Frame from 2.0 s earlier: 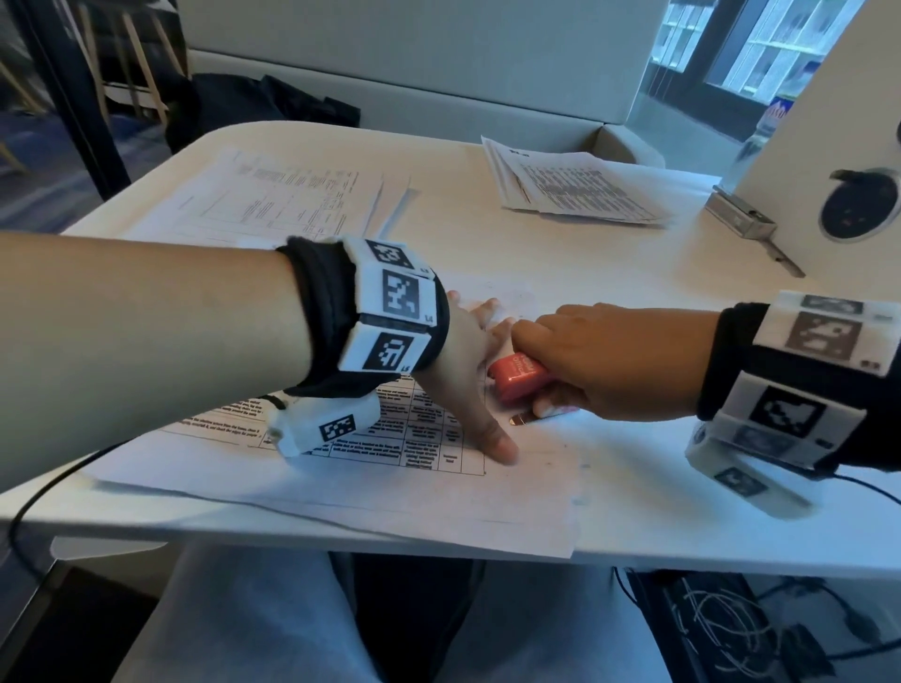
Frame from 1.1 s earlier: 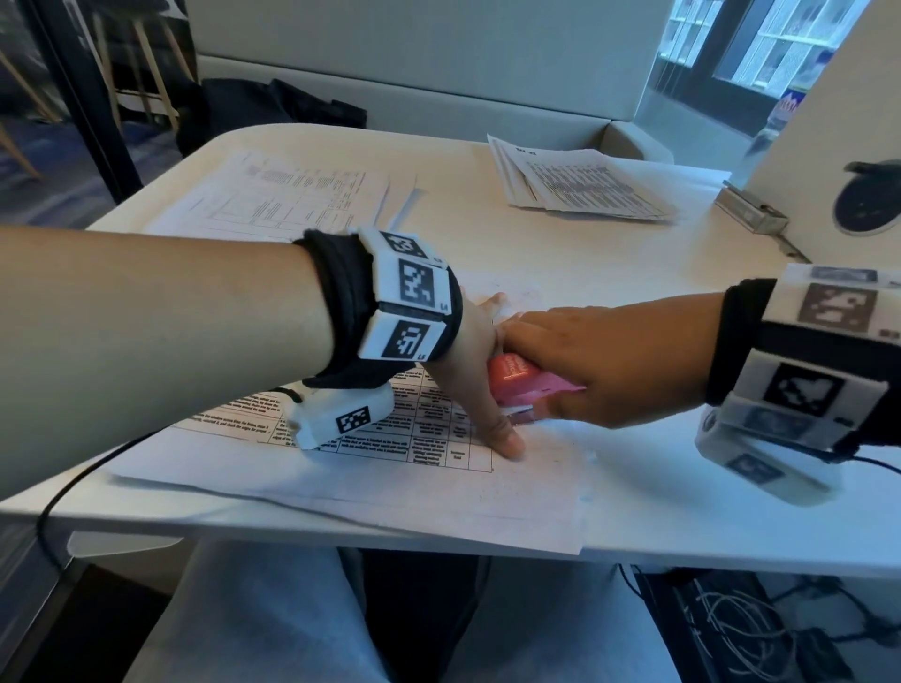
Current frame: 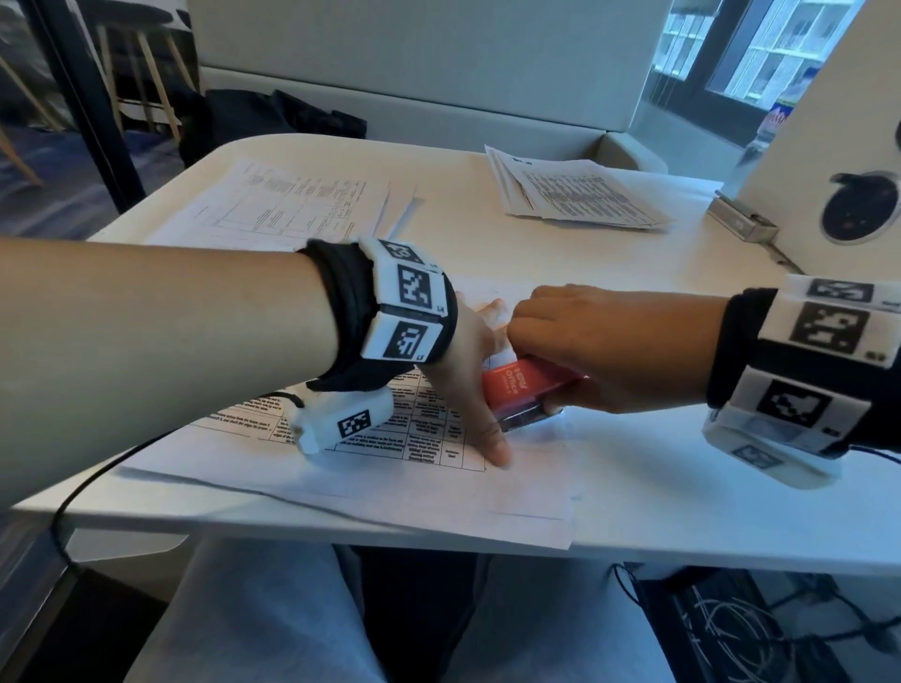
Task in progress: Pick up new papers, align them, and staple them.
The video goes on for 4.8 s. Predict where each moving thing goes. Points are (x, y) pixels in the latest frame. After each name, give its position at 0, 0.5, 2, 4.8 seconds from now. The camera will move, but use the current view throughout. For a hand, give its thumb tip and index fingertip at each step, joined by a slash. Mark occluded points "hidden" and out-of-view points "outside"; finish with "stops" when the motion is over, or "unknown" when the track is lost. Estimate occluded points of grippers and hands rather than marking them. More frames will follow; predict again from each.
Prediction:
red stapler: (527, 387) (526, 390) (568, 365) (563, 374)
left hand: (522, 459)/(498, 392) (522, 464)/(520, 373) (513, 461)/(516, 310) (441, 351)/(452, 367)
right hand: (530, 405)/(516, 360) (534, 406)/(500, 360) (533, 421)/(545, 363) (546, 470)/(537, 379)

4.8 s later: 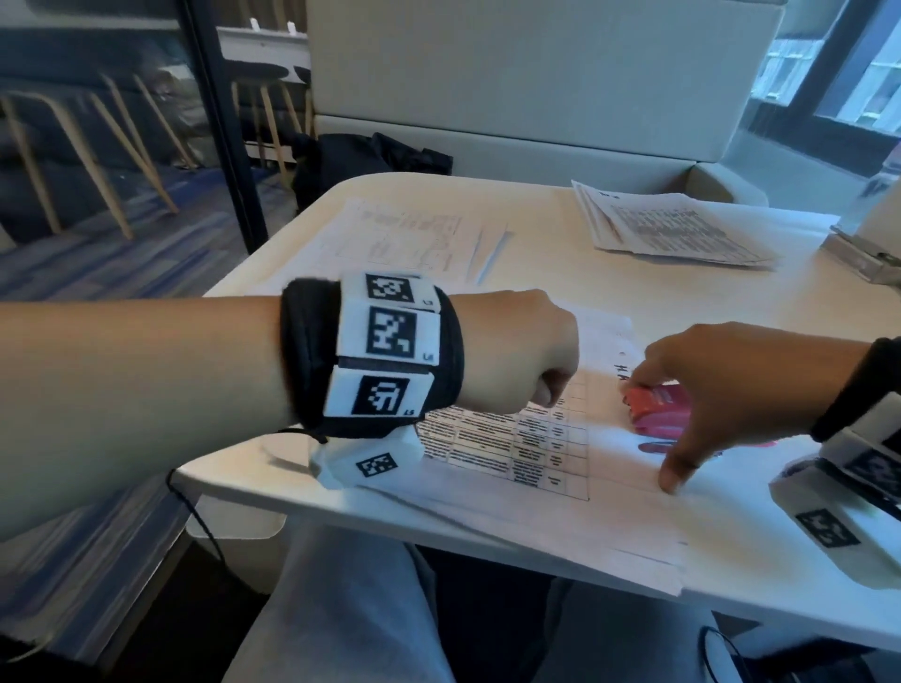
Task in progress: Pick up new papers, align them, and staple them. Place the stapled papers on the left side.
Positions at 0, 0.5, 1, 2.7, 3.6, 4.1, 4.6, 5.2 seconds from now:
red stapler: (667, 413) hidden hidden hidden (653, 381) (606, 379) (603, 380) (605, 396)

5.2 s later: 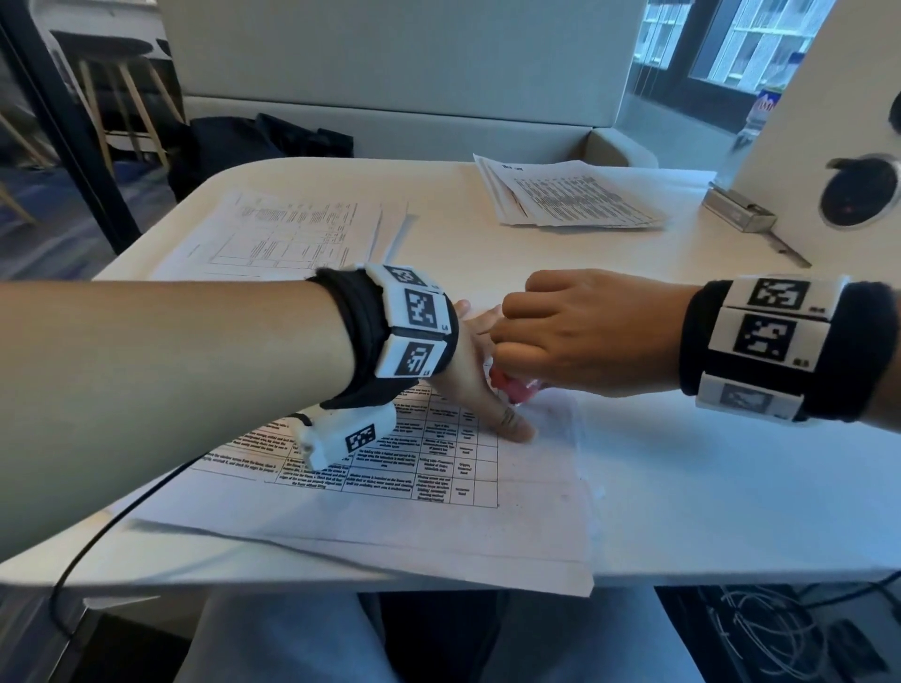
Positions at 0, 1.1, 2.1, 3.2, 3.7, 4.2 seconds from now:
red stapler: (514, 384) (593, 371) (585, 368) (575, 371) (572, 372) hidden
left hand: (539, 434)/(524, 388) (535, 430)/(510, 313) (502, 448)/(514, 310) (525, 385)/(530, 381) (497, 368)/(491, 369) unknown
right hand: (517, 357)/(518, 354) (520, 382)/(551, 367) (536, 395)/(555, 357) (541, 439)/(541, 368) (545, 443)/(566, 370) unknown

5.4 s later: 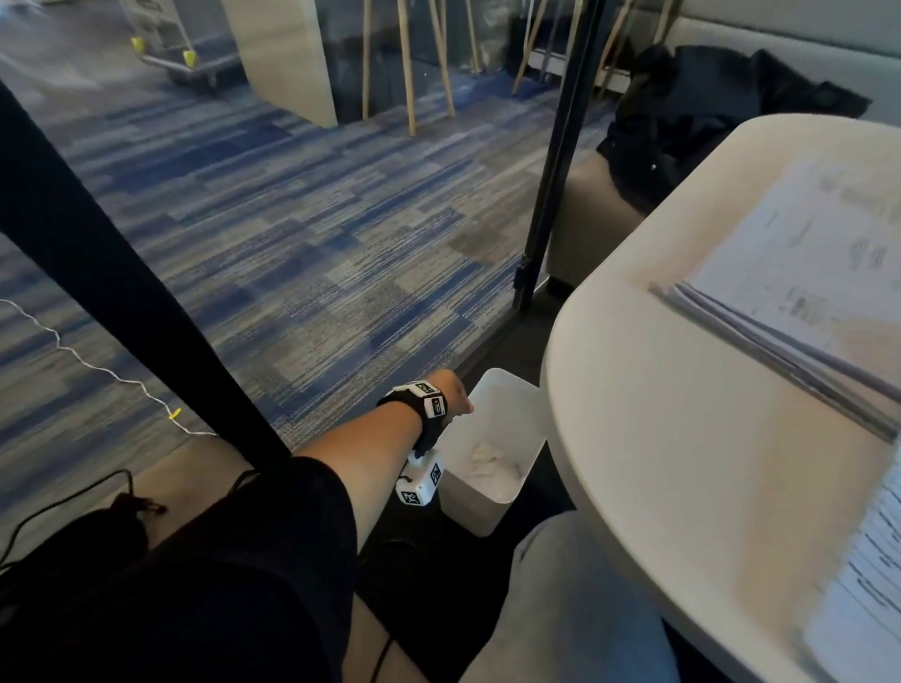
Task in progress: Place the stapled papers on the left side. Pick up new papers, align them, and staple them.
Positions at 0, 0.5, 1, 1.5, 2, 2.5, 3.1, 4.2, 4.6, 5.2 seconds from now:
printed papers marked H.R.: (870, 599) (870, 599) (870, 599) outside outside outside hidden hidden outside outside

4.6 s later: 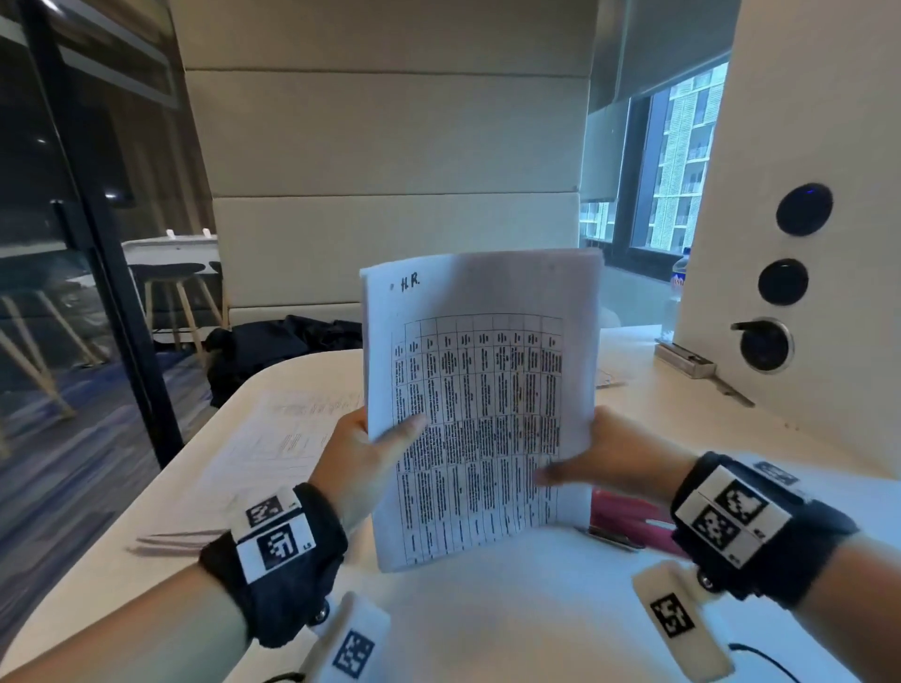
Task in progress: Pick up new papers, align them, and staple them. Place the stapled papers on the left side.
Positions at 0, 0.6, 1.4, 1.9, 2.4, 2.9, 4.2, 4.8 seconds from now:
red stapler: (636, 522) (642, 334) (538, 228) (594, 259) (522, 486) (512, 549) hidden (526, 535)
printed papers marked H.R.: (479, 408) (476, 436) (565, 493) (478, 468) (312, 409) (304, 467) (317, 456) (317, 456)
printed papers marked Task List: (608, 375) (608, 375) (608, 375) (608, 375) (608, 375) (608, 375) (509, 353) (514, 326)
left hand: (427, 410)/(435, 412) (405, 397)/(411, 385) (476, 428)/(511, 458) (405, 395)/(405, 429) (265, 385)/(247, 390) (261, 460)/(257, 429) (484, 377)/(473, 381) (453, 340)/(441, 337)
right hand: (526, 488)/(537, 441) (639, 283)/(626, 322) (525, 189)/(522, 255) (587, 204)/(587, 211) (485, 486)/(499, 471) (482, 574)/(481, 542) (518, 423)/(521, 411) (512, 426)/(512, 427)

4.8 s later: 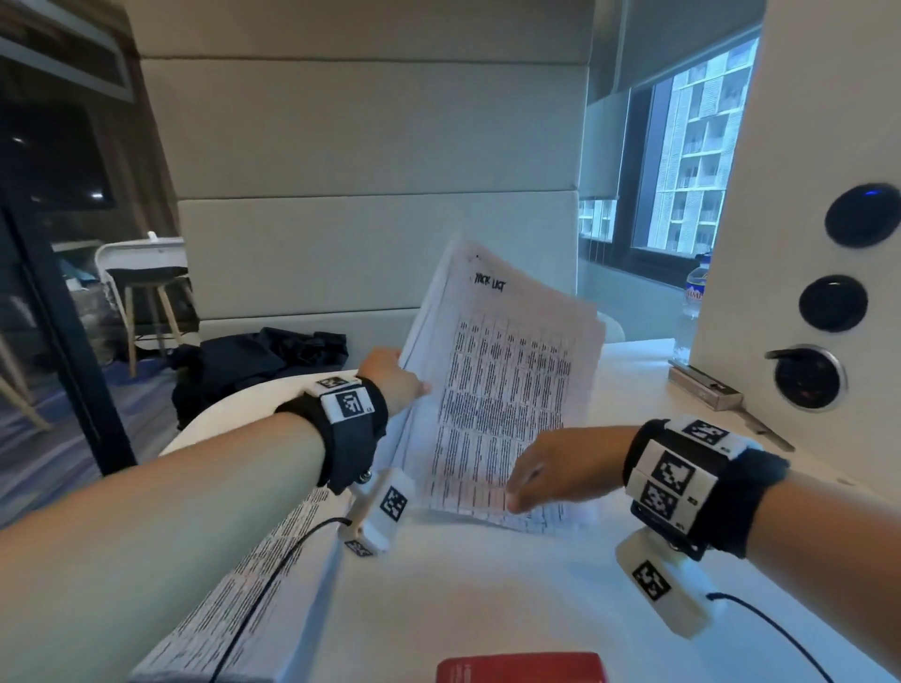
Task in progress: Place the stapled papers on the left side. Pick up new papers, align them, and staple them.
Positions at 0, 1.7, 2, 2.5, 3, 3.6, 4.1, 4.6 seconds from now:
red stapler: (521, 669) (559, 670) outside outside outside outside outside outside
printed papers marked Task List: (500, 391) outside stops
left hand: (430, 381)/(416, 375) outside/(464, 652) outside/(488, 607) outside/(485, 604) outside/(492, 614) outside outside/(491, 631) outside/(488, 621)
right hand: (501, 508)/(502, 499) outside outside outside outside/(519, 681) outside outside outside/(491, 650)

